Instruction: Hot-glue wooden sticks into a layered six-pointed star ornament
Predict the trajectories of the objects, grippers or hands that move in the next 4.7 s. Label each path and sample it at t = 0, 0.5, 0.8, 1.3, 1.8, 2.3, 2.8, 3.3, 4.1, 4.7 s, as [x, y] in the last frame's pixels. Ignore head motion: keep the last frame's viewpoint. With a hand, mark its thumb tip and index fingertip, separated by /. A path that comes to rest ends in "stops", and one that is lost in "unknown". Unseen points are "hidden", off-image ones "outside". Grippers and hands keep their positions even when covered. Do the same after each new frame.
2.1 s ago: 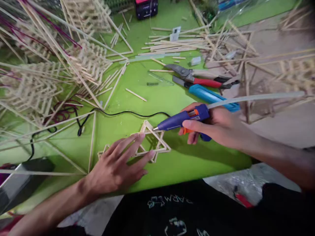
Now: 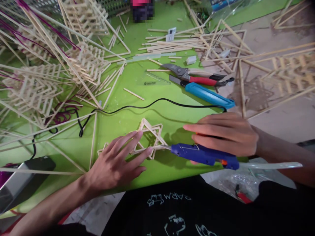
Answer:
blue hot glue gun: [204, 155] [193, 164] stops
right hand: [197, 156]/[190, 146] [188, 171]/[186, 150] [190, 166]/[187, 152] [195, 157]/[189, 148] [190, 167]/[187, 153] [183, 174]/[189, 148] stops

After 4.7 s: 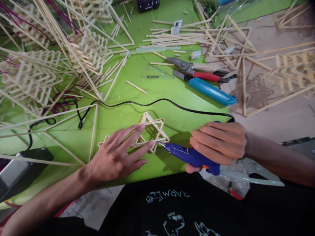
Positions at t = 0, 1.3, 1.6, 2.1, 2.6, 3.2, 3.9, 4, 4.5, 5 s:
blue hot glue gun: [193, 157] [196, 163] [207, 147] [202, 138] [198, 138] [198, 135] [198, 135] [198, 135] [197, 135] [199, 133]
right hand: [186, 168]/[193, 141] [193, 173]/[192, 146] [204, 161]/[194, 132] [202, 154]/[194, 127] [197, 152]/[188, 128] [196, 142]/[189, 127] [193, 143]/[192, 126] [194, 142]/[193, 125] [195, 144]/[189, 127] [194, 140]/[187, 124]

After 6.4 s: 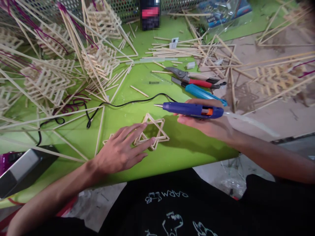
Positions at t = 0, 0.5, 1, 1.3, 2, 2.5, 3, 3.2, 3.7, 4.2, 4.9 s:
blue hot glue gun: [193, 109] [170, 123] [168, 123] [168, 123] [168, 123] [168, 124] [172, 122] [176, 122] [181, 117] stops
small six-pointed wooden stick star: [151, 132] [151, 132] [151, 132] [151, 132] [151, 132] [151, 132] [151, 132] [151, 132] [145, 127] stops
left hand: [144, 151]/[154, 139] [143, 151]/[154, 140] [143, 153]/[153, 139] [142, 152]/[152, 141] [140, 149]/[151, 140] [140, 147]/[152, 141] [142, 146]/[141, 123] [139, 143]/[140, 123] [145, 145]/[130, 114] [144, 149]/[130, 110] [136, 141]/[129, 112]
right hand: [176, 120]/[181, 115] [162, 132]/[168, 124] [160, 130]/[166, 123] [160, 131]/[167, 124] [159, 131]/[167, 124] [159, 132]/[167, 124] [161, 131]/[170, 124] [163, 130]/[171, 124] [167, 123]/[176, 121] stops

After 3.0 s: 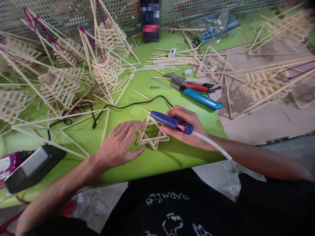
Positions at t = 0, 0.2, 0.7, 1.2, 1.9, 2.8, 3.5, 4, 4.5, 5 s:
blue hot glue gun: [172, 122] [175, 122] [180, 117] [181, 116] [181, 116] [181, 116] [181, 116] [188, 119] [188, 135] [188, 137]
small six-pointed wooden stick star: [152, 133] [152, 133] [147, 128] [146, 129] [145, 127] stops
left hand: [144, 146]/[144, 123] [141, 143]/[142, 123] [147, 144]/[134, 114] [146, 148]/[134, 111] [138, 141]/[132, 113] [143, 149]/[147, 126] [145, 152]/[152, 135] stops
right hand: [162, 130]/[170, 123] [163, 128]/[171, 123] [167, 123]/[176, 121] [168, 121]/[177, 120] [168, 122]/[176, 119] [168, 122]/[177, 119] [170, 121]/[175, 119] [177, 127]/[178, 119] [183, 150]/[181, 128] [182, 150]/[180, 129]

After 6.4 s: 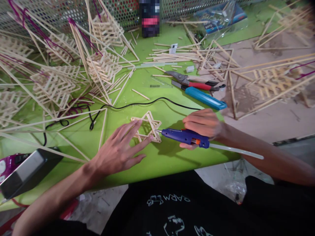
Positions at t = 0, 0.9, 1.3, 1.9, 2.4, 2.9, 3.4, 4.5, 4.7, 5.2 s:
blue hot glue gun: [186, 137] [185, 136] [185, 138] [185, 138] [184, 135] [187, 133] [184, 137] [179, 137] stops
right hand: [181, 144]/[186, 134] [179, 144]/[187, 132] [181, 143]/[186, 134] [181, 145]/[187, 131] [179, 141]/[186, 129] [181, 141]/[184, 127] [178, 141]/[187, 128] [174, 137]/[186, 128] [175, 137]/[186, 128] [172, 139]/[186, 128]

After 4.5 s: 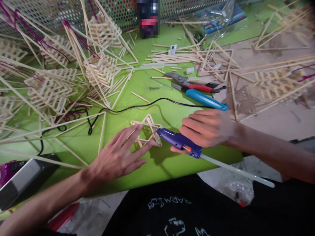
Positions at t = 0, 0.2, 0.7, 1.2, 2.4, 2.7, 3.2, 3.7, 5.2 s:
blue hot glue gun: [180, 142] [180, 142] [179, 142] [181, 140] [172, 104] [170, 105] [168, 107] [168, 109] [187, 117]
right hand: [176, 142]/[188, 133] [176, 142]/[188, 133] [174, 145]/[187, 133] [175, 145]/[188, 132] [164, 107]/[174, 104] [160, 107]/[173, 103] [159, 107]/[170, 103] [159, 110]/[170, 103] [176, 125]/[179, 109]

